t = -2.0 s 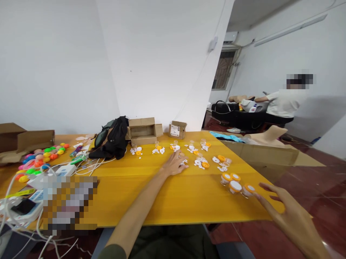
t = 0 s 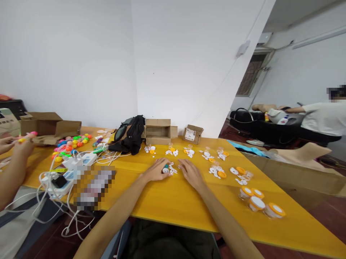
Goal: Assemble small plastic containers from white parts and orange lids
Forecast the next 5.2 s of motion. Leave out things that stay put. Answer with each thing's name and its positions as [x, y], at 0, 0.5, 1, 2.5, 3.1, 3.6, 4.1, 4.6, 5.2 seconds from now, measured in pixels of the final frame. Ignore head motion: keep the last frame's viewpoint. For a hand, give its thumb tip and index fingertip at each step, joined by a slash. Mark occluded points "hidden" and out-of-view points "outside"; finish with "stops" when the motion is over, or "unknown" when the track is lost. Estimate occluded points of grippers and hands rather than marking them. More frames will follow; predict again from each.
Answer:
white round plastic cap: [164, 170] [163, 168] [163, 168] [157, 163] hidden hidden hidden hidden hidden
left hand: [170, 175]/[172, 167] [166, 172]/[169, 168] [166, 172]/[173, 168] [158, 166]/[161, 162] [164, 165]/[167, 165] [166, 165]/[169, 164] [171, 168]/[172, 169] [169, 170]/[172, 169] [167, 169]/[169, 172]
right hand: [180, 165]/[175, 161] [174, 170]/[170, 169] [177, 169]/[174, 170] [183, 164]/[178, 164] [171, 173]/[167, 170] [170, 174]/[168, 175] [176, 163]/[174, 166] [175, 164]/[173, 166] [173, 168]/[171, 170]

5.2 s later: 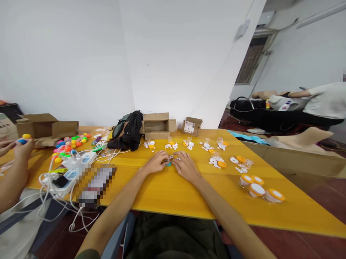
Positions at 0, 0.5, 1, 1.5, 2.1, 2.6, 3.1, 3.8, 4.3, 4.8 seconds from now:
right hand: [173, 161]/[171, 164] [173, 161]/[170, 162] [174, 161]/[170, 162] [175, 161]/[170, 162] [171, 165]/[167, 166] [174, 162]/[168, 162] [173, 163]/[167, 162] [167, 166]/[165, 163] [170, 164]/[168, 161] [177, 161]/[173, 161]

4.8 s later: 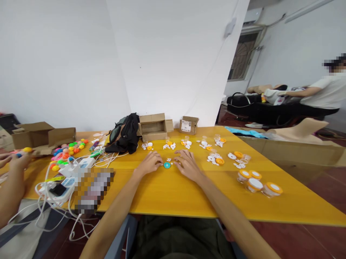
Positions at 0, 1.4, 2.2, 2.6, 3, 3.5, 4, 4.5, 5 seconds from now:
left hand: [162, 165]/[163, 168] [166, 164]/[166, 166] [165, 164]/[166, 167] [164, 164]/[166, 167] [164, 164]/[166, 167] [164, 164]/[166, 165] [165, 169]/[166, 165] [167, 170]/[167, 166] [169, 172]/[168, 167]
right hand: [175, 162]/[171, 162] [167, 166]/[165, 165] [167, 167]/[165, 166] [167, 167]/[165, 166] [167, 167]/[166, 165] [172, 163]/[169, 163] [171, 163]/[168, 166] [173, 162]/[171, 165] [171, 165]/[169, 168]

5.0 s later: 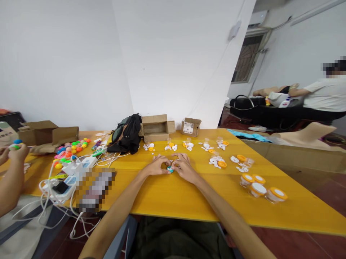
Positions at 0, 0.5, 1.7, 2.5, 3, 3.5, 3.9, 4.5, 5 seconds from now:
white round plastic cap: hidden hidden hidden hidden hidden [159, 159] [164, 161] [169, 162] [169, 162]
left hand: [170, 173]/[169, 169] [170, 173]/[170, 168] [170, 173]/[169, 168] [170, 174]/[170, 168] [159, 157]/[161, 155] [162, 161]/[163, 160] [171, 162]/[172, 163] stops
right hand: [172, 166]/[171, 170] [172, 167]/[171, 170] [179, 160]/[177, 164] [178, 162]/[176, 163] [184, 159]/[178, 158] [182, 159]/[178, 159] [180, 160]/[177, 159] [176, 161]/[172, 162] [173, 160]/[171, 162]

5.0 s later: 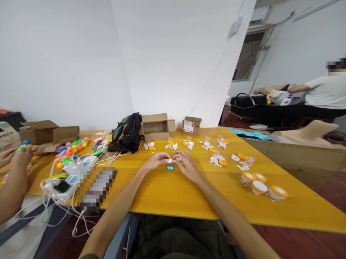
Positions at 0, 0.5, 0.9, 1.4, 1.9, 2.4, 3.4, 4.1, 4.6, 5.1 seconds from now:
teal round plastic base: [170, 168] [170, 168] [170, 168] [170, 170] [170, 169] hidden hidden [171, 162] [173, 159] [172, 159]
left hand: [172, 162]/[171, 161] [172, 162]/[170, 162] [173, 166]/[169, 166] [174, 170]/[169, 167] [174, 171]/[170, 164] [174, 172]/[171, 164] [174, 171]/[171, 164] [174, 165]/[170, 159] stops
right hand: [173, 159]/[171, 161] [172, 160]/[171, 162] [172, 161]/[171, 164] [172, 163]/[171, 166] [171, 163]/[171, 166] [171, 164]/[171, 167] [171, 166]/[171, 169] [171, 163]/[171, 163] [173, 162]/[170, 158] [173, 162]/[171, 158]

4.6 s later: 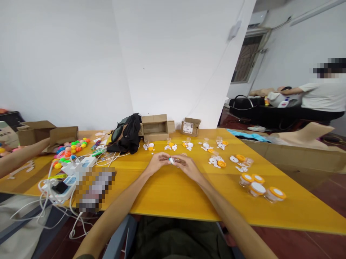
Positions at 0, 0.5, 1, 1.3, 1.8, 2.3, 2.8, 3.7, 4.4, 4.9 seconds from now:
white round plastic cap: [172, 160] [172, 160] [172, 160] [173, 163] [171, 164] [171, 167] [169, 166] stops
left hand: [173, 164]/[169, 158] [173, 166]/[170, 158] [174, 166]/[172, 160] [173, 168]/[172, 161] [174, 173]/[170, 162] [173, 174]/[169, 165] [171, 175]/[168, 165] [170, 171]/[170, 166] [171, 171]/[170, 163] [167, 159]/[171, 164]
right hand: [172, 163]/[169, 159] [172, 163]/[171, 159] [173, 164]/[171, 160] [171, 166]/[169, 162] [171, 167]/[165, 164] [179, 158]/[174, 158] [180, 160]/[176, 162] [176, 161]/[175, 163] [177, 161]/[177, 162] [176, 161]/[174, 163]

